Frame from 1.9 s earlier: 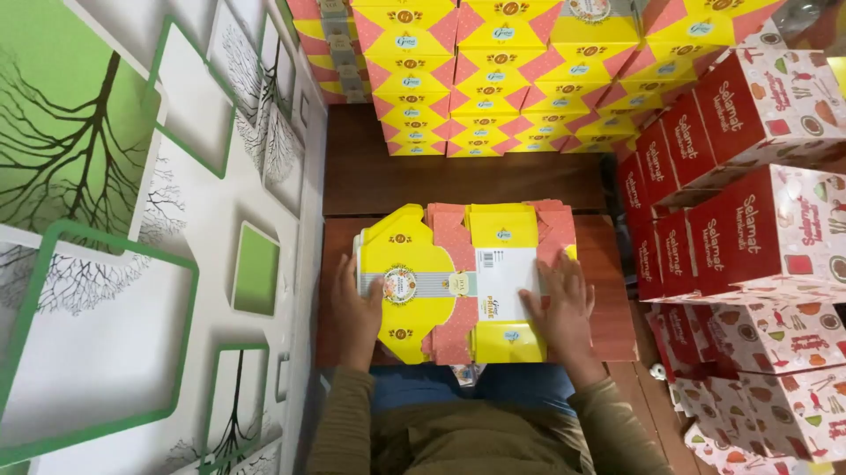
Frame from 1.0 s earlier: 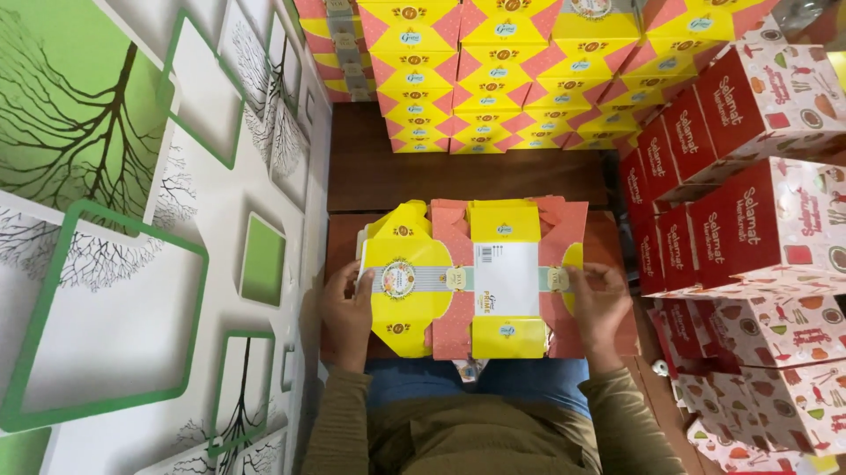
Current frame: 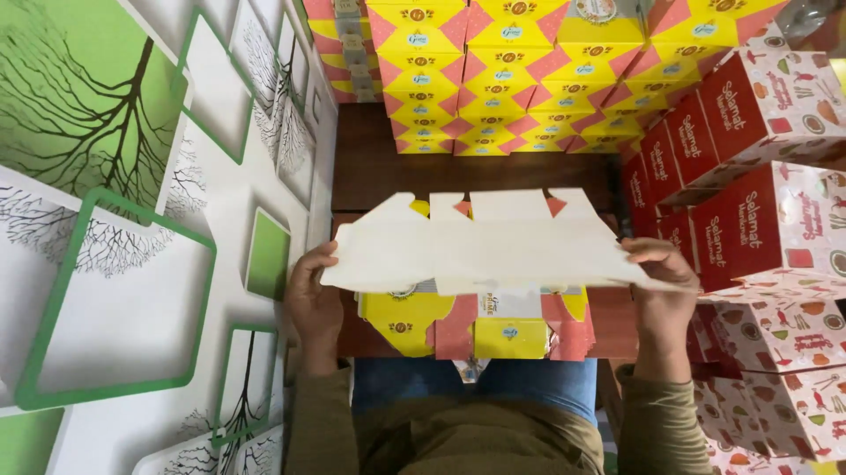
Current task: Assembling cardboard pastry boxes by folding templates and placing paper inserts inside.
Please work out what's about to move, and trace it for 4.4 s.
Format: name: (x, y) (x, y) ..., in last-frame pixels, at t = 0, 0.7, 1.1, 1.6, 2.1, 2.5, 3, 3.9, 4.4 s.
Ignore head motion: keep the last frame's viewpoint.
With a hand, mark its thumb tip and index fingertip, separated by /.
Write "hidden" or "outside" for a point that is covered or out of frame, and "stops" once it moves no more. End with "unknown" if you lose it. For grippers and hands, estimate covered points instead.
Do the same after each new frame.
yellow and pink pastry box template: (486, 248) (473, 276) (468, 273) (472, 273) (473, 270) stops
left hand: (347, 272)/(335, 262) (355, 310)/(371, 275) (364, 324)/(388, 287) (345, 151)/(352, 145) (404, 109)/(399, 106) (395, 99)/(406, 107) (445, 85)/(399, 65) (425, 68)/(405, 48) (410, 74)/(391, 54)
right hand: (621, 268)/(633, 261) (558, 336)/(563, 300) (562, 320)/(559, 298) (562, 301)/(566, 283) (566, 303)/(567, 286) (568, 298)/(567, 284) (567, 302)/(572, 279) stops

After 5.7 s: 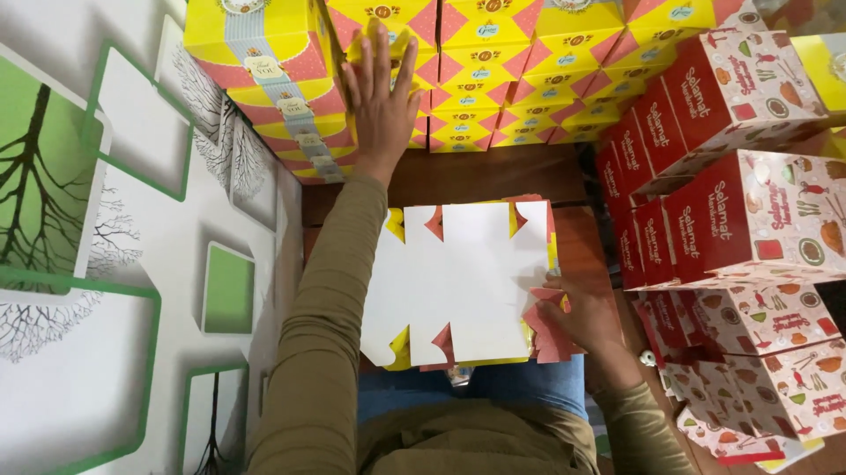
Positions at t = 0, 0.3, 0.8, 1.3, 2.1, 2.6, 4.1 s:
yellow and pink pastry box template: (447, 281) (447, 279) (446, 282) (442, 284) (438, 295) (440, 296) (431, 301)
stack of yellow and pink boxes with grey stripe: (280, 87) (281, 89) (282, 90) (282, 111) stops
left hand: (420, 87)/(414, 44) (408, 155)/(408, 154) (331, 177)/(327, 188) (334, 238)/(324, 228) (403, 393)/(394, 333) (381, 341)/(374, 317) (372, 333)/(388, 313)
right hand: (545, 310)/(550, 285) (547, 305)/(547, 294) (542, 305)/(544, 294) (540, 307)/(547, 292) (535, 303)/(547, 312) (534, 307)/(553, 285) (501, 366)/(486, 317)

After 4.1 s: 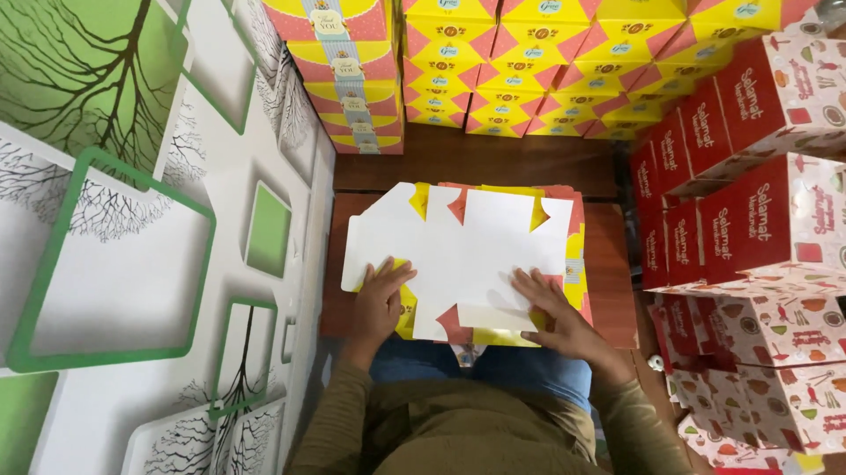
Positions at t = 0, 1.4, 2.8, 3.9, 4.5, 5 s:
left hand: (399, 289)/(416, 271) (468, 259)/(445, 224) (475, 269)/(447, 227) (454, 268)/(460, 230) (473, 263)/(460, 231) (473, 266)/(468, 240)
right hand: (521, 334)/(513, 284) (483, 284)/(493, 250) (506, 233)/(550, 198) (450, 275)/(461, 238) (477, 306)/(480, 271) (531, 245)/(564, 208)

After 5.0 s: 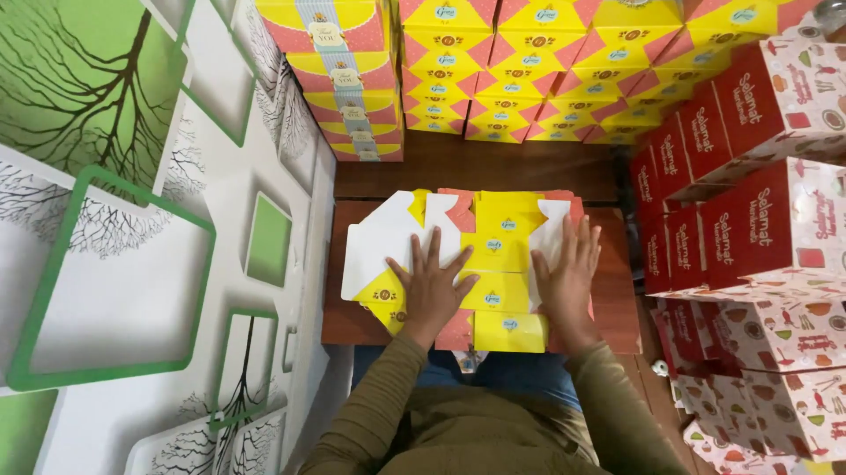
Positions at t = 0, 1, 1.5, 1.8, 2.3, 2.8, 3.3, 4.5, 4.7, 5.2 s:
left hand: (476, 274)/(471, 248) (479, 273)/(473, 247) (477, 268)/(455, 227) (479, 255)/(447, 207) (458, 243)/(419, 207) (444, 243)/(413, 208) (416, 236)/(391, 203) (409, 257)/(392, 232) (412, 257)/(374, 229) (421, 261)/(389, 231)
right hand: (534, 253)/(567, 216) (521, 262)/(525, 237) (497, 279)/(504, 244) (498, 279)/(501, 244) (470, 276)/(479, 237) (445, 277)/(449, 238) (438, 288)/(436, 247) (436, 287)/(436, 248) (435, 286)/(436, 247) (444, 289)/(439, 255)

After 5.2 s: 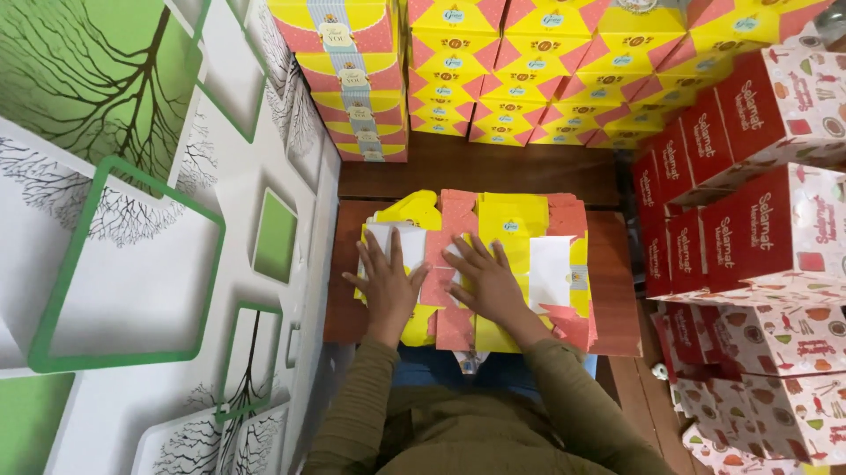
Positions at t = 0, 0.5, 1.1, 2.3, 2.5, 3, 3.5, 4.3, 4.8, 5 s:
yellow and pink pastry box template: (465, 268) (466, 267) (468, 268) (468, 240) (469, 238) (464, 232) (461, 240) (450, 253) stops
left hand: (426, 261)/(394, 231) (427, 293)/(430, 280) (470, 306)/(458, 274) (470, 260)/(477, 268) (476, 261)/(484, 269) (479, 265)/(486, 269) (491, 302)/(470, 281) (450, 270)/(469, 258) (455, 259)/(474, 257) (451, 260)/(471, 257)
right hand: (448, 289)/(444, 255) (557, 325)/(553, 306) (566, 320)/(563, 305) (548, 284)/(554, 269) (542, 282)/(548, 269) (524, 286)/(528, 276) (558, 272)/(577, 246) (543, 273)/(532, 264) (536, 296)/(525, 291) (538, 305)/(524, 299)

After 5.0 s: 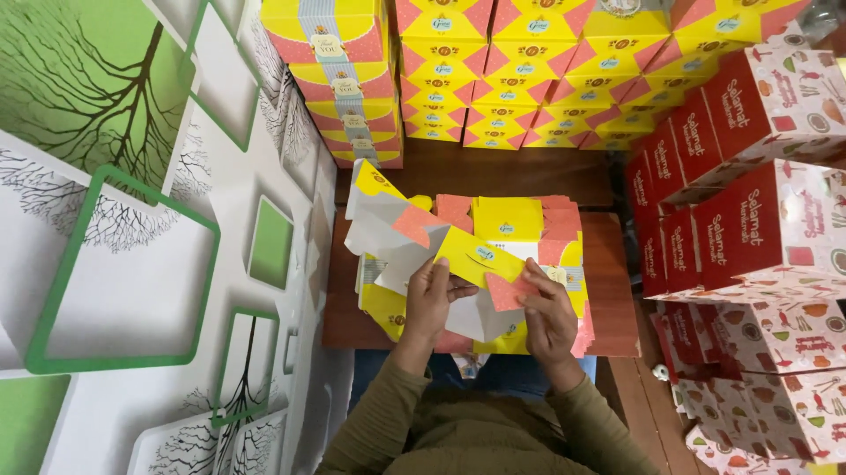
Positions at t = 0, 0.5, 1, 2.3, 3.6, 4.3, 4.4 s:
yellow and pink pastry box template: (443, 251) (448, 244) (454, 223) (503, 250) (491, 235) (507, 226) (507, 224)
left hand: (442, 261)/(462, 257) (458, 271)/(479, 274) (485, 281)/(492, 297) (455, 274)/(450, 263) (482, 297)/(472, 269) (488, 291)/(480, 284) (491, 298)/(490, 282)
right hand: (527, 303)/(514, 297) (512, 305)/(501, 295) (484, 321)/(488, 302) (528, 261)/(542, 237) (493, 284)/(478, 277) (492, 288)/(482, 284) (491, 284)/(485, 281)

